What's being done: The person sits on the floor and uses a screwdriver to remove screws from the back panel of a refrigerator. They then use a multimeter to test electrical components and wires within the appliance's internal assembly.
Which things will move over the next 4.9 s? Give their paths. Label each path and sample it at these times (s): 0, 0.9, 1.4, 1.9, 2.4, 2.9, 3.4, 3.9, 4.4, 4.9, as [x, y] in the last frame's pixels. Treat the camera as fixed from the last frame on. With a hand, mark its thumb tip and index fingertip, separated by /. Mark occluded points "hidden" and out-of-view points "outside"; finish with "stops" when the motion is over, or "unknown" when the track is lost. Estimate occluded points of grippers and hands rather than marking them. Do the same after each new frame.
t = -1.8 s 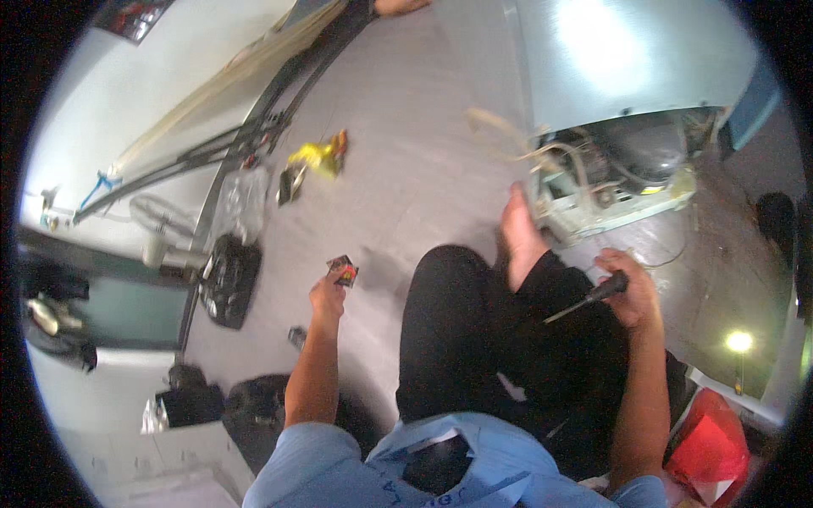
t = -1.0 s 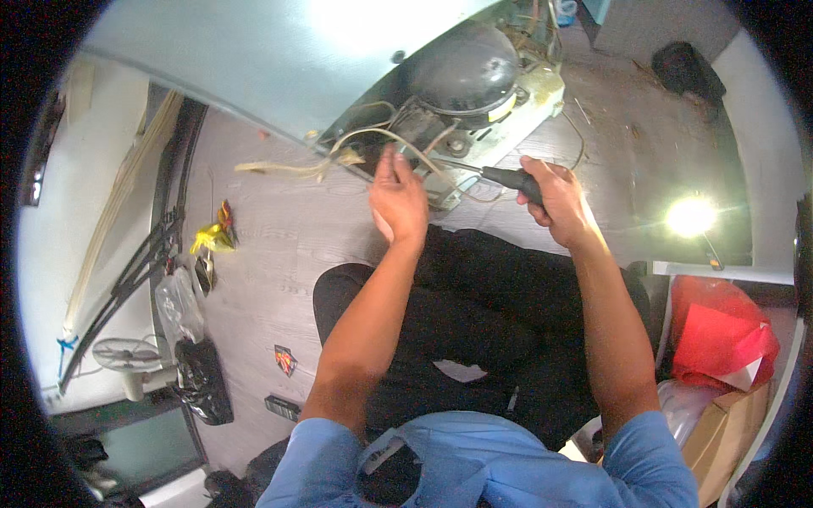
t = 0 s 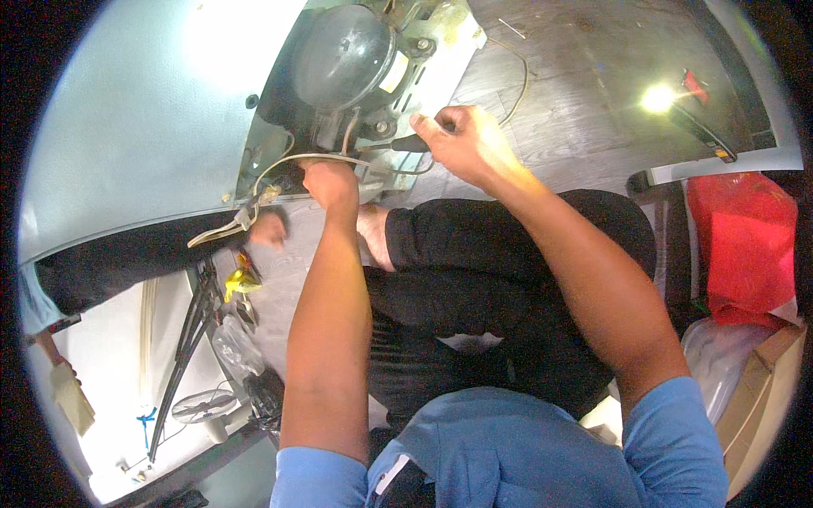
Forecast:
left hand: [331, 160]/[318, 157] [331, 155]/[322, 151] [333, 155]/[329, 150] [330, 149]/[335, 153] [339, 142]/[340, 144] [338, 150]/[342, 152] [336, 145]/[335, 153] [346, 152]/[345, 156] stops

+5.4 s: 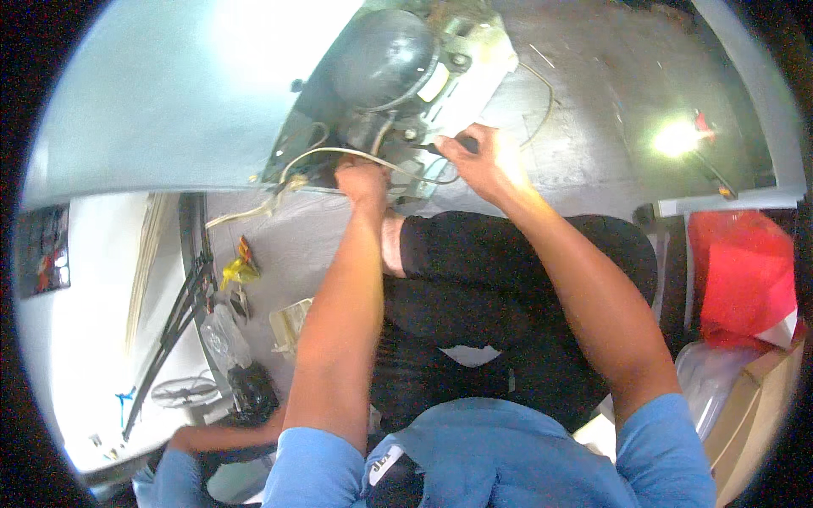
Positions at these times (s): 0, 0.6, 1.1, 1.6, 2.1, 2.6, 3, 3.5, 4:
black-handled screwdriver: [432, 149] hidden hidden hidden hidden [398, 152] [404, 159] [419, 159] [436, 160]
left hand: [367, 163]/[361, 158] [351, 153]/[349, 153] [357, 152]/[357, 150] [354, 151]/[356, 152] [354, 155]/[357, 155] [352, 154]/[356, 155] [349, 150]/[362, 159] [356, 158]/[363, 160] [362, 260]/[361, 245]
right hand: [439, 141]/[457, 141] [418, 152]/[427, 153] [400, 170]/[406, 166] [403, 170]/[406, 164] [402, 168]/[408, 171] [400, 164]/[416, 166] [407, 160]/[425, 164] [404, 163]/[423, 173] [445, 163]/[465, 150]

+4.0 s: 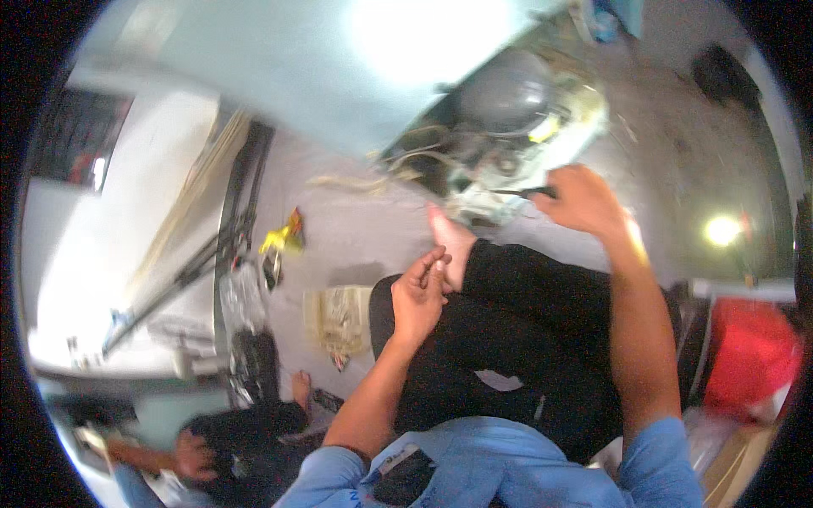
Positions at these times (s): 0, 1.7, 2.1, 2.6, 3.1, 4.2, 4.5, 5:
black-handled screwdriver: [531, 193] [432, 213] hidden hidden hidden [413, 261] stops
orange and black pliers: hidden hidden hidden hidden hidden [452, 265] [452, 232] [455, 198]
black tool bag with yellow-lined flap: hidden [346, 478] [332, 481] [346, 430] stops
left hand: [439, 261]/[438, 247] [310, 469]/[292, 475] [328, 488]/[310, 480] [347, 454]/[362, 432] [334, 468]/[329, 458] [415, 194]/[425, 168] [396, 184]/[404, 178] [384, 193]/[396, 191]
right hand: [540, 199]/[557, 193] [450, 196]/[458, 174] [420, 210]/[434, 207] [453, 224]/[447, 216] [441, 245]/[439, 226] [461, 301]/[476, 294] [464, 259]/[460, 226] [474, 224]/[486, 195]

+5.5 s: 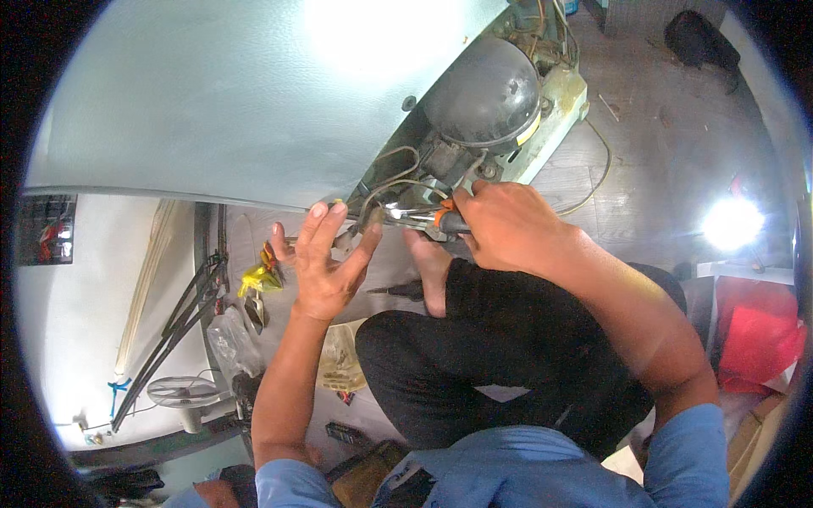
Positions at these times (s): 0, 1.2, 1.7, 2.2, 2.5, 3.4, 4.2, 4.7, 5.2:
orange and black pliers: [436, 217] [474, 250] [489, 288] [483, 291] [481, 291] [486, 301] [487, 302] [483, 308] [482, 339]
beige power cord with taped splice: [368, 213] [370, 218] [376, 213] [375, 217] [375, 212] [419, 224] [409, 220] [395, 226] [392, 229]
left hand: [361, 241]/[377, 234] [367, 240]/[380, 232] [394, 206]/[395, 223] [379, 222]/[382, 219] [368, 216]/[377, 216] [401, 222]/[413, 210] [417, 243]/[417, 227] [358, 288]/[367, 258] [430, 296]/[439, 280]
right hand: [472, 236]/[471, 201] [485, 278]/[504, 259] [486, 316]/[502, 318] [480, 315]/[493, 313] [481, 320]/[498, 311] [483, 327]/[498, 309] [485, 330]/[507, 317] [485, 333]/[508, 320] [502, 359]/[513, 342]

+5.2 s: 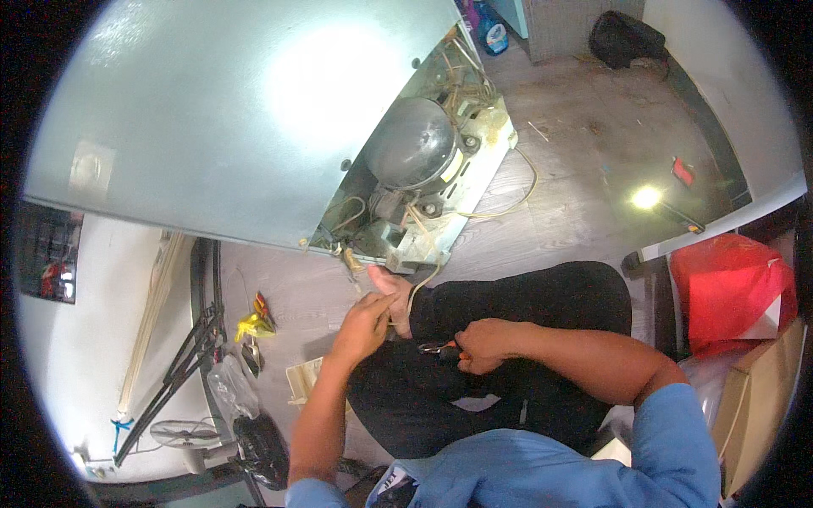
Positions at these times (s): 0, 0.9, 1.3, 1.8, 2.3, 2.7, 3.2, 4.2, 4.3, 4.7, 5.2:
left hand: [393, 317]/[400, 303] [374, 231]/[386, 232] [374, 227]/[387, 231] [382, 222]/[381, 220] [385, 223]/[385, 225] [398, 237]/[394, 237] [350, 303]/[347, 303] [396, 215]/[365, 201] [396, 221]/[374, 216] [398, 219]/[399, 225] [400, 232]/[396, 231]

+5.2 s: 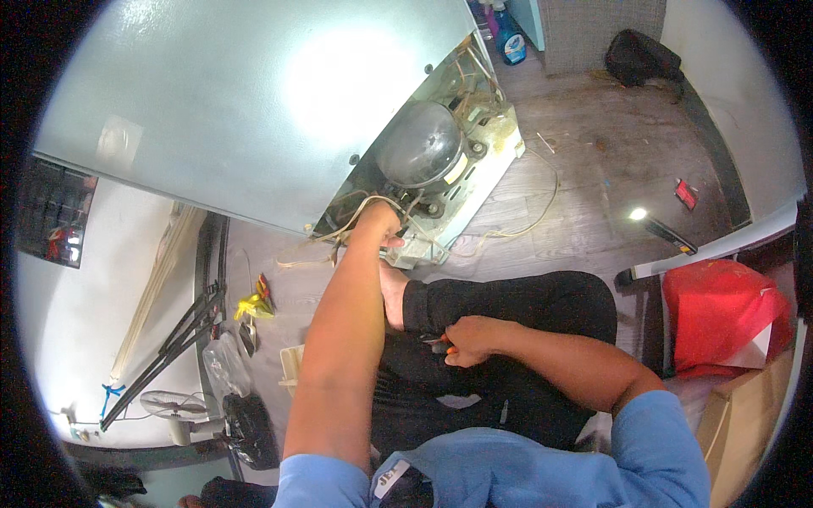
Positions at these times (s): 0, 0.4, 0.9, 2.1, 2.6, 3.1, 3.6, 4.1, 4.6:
orange and black pliers: [442, 344] [441, 343] [442, 344] [443, 341] [415, 316] [336, 260] [342, 254] stops
black plastic relay cover: [393, 199] [388, 204] [389, 219] [394, 256] [316, 289] [326, 283] [309, 283] stops
left hand: [402, 228]/[399, 226] [390, 229]/[382, 220] [398, 234]/[355, 215] [399, 281]/[366, 258] [329, 304]/[302, 290] [339, 299]/[312, 291] [308, 294]/[313, 289] [370, 302]/[357, 279] [284, 298]/[295, 294]
right hand: [449, 362]/[459, 346] [449, 362]/[462, 346] [452, 364]/[462, 341] [452, 362]/[462, 339] [428, 334]/[437, 319] [348, 274]/[351, 252] [371, 311]/[372, 305] [464, 284]/[484, 286] [397, 311]/[390, 304]

